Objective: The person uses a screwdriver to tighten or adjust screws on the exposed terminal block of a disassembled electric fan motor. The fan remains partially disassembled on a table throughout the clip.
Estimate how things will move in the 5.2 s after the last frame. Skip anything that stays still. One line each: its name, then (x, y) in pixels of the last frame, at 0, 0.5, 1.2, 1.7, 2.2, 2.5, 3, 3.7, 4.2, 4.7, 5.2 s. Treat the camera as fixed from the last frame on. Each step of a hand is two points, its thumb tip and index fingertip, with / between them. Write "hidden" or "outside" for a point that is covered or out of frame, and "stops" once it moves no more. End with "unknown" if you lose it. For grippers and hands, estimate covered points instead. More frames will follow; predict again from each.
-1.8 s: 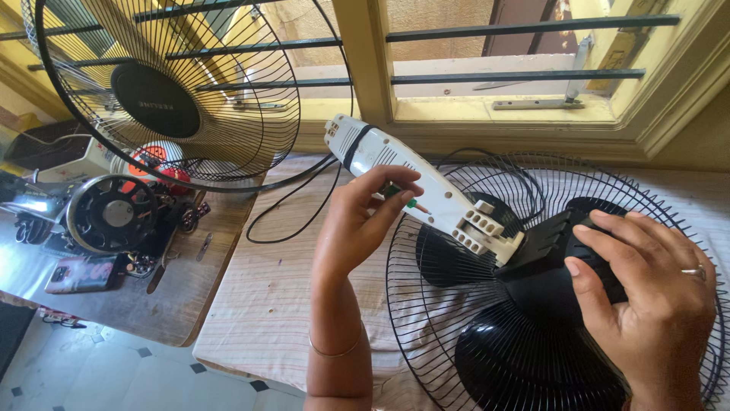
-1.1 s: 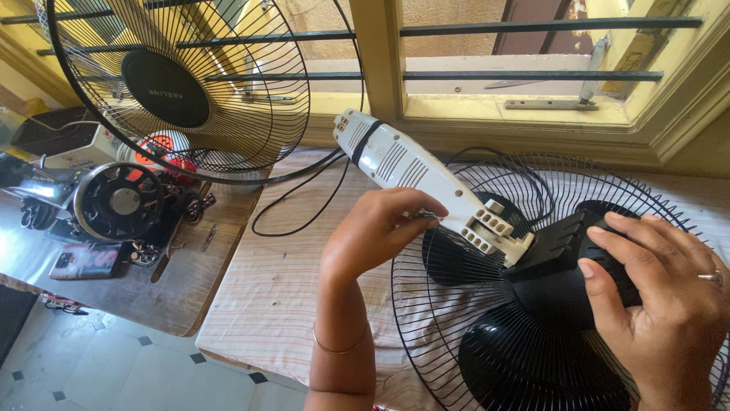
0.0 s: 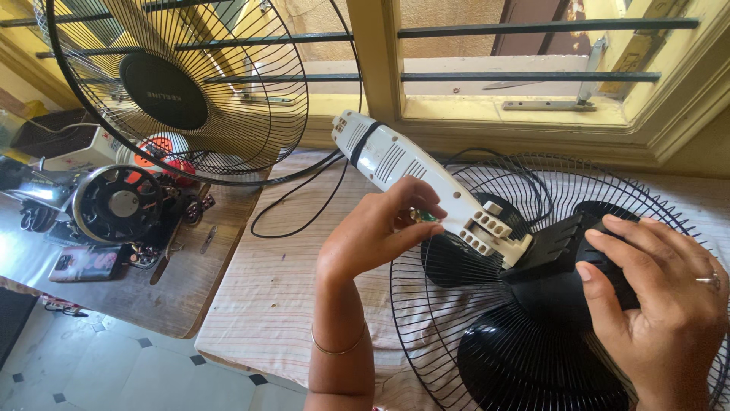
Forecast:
left hand: (436, 227)/(428, 205) (432, 216)/(405, 213) (451, 219)/(425, 198) (435, 225)/(431, 218) (430, 221)/(427, 194) (430, 223)/(440, 204) (441, 223)/(443, 194) (430, 215)/(450, 166) (433, 210)/(434, 179) (426, 210)/(438, 176) (436, 223)/(432, 202)

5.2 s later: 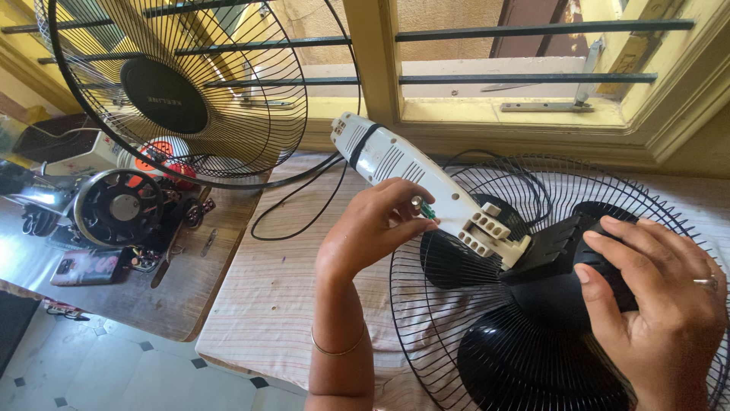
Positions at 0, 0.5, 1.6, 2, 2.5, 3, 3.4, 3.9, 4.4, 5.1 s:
left hand: (432, 223)/(428, 202) (422, 217)/(441, 197) (422, 219)/(440, 189) (427, 212)/(426, 185) (417, 213)/(431, 193) (403, 217)/(427, 207) (407, 224)/(435, 204) (420, 212)/(430, 195) (433, 225)/(436, 212) (418, 209)/(431, 188)

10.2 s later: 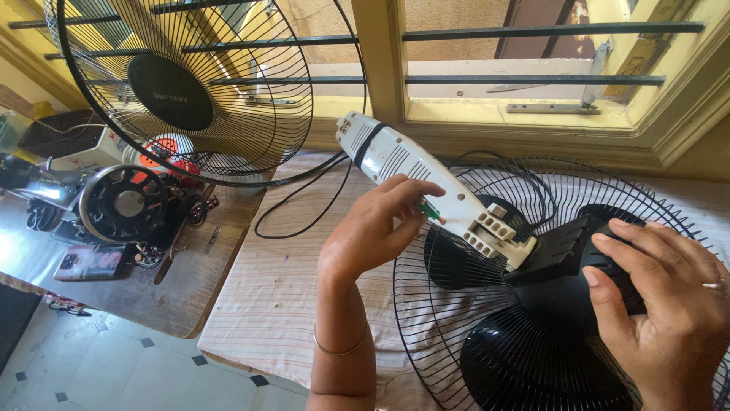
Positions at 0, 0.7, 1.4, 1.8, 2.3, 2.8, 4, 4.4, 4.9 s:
left hand: (420, 217)/(439, 192) (419, 215)/(445, 199) (424, 216)/(448, 202) (445, 226)/(447, 200) (426, 217)/(449, 197) (435, 208)/(432, 176) (428, 211)/(423, 199) (433, 207)/(422, 201) (442, 213)/(433, 206)

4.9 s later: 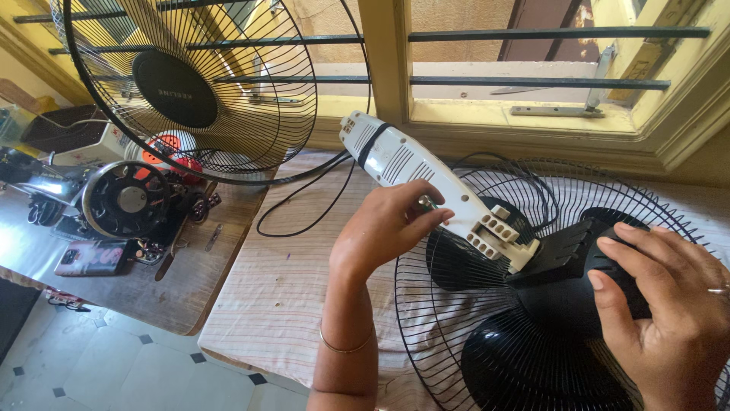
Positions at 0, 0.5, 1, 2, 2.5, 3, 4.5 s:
left hand: (446, 214)/(437, 206) (438, 217)/(438, 199) (446, 230)/(441, 218) (446, 220)/(446, 200) (437, 218)/(446, 197) (447, 224)/(444, 196) (440, 225)/(437, 210)

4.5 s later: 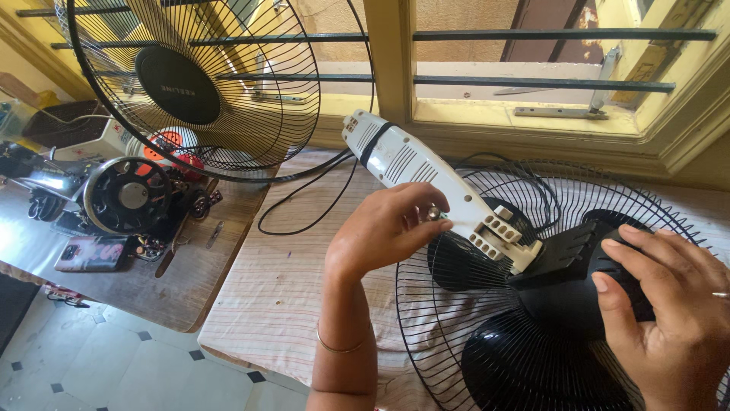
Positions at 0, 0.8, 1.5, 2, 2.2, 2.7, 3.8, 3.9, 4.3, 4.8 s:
small green screwdriver: (436, 213) (437, 214) (437, 218) (458, 207) (477, 205) (460, 203) (470, 205) (473, 200) stops
left hand: (444, 224)/(441, 209) (440, 208)/(443, 203) (431, 223)/(443, 213) (460, 212)/(463, 193) (478, 214)/(483, 196) (463, 209)/(467, 193) (466, 219)/(486, 199) (473, 204)/(484, 175) (484, 197)/(479, 174) (479, 185)/(482, 148)

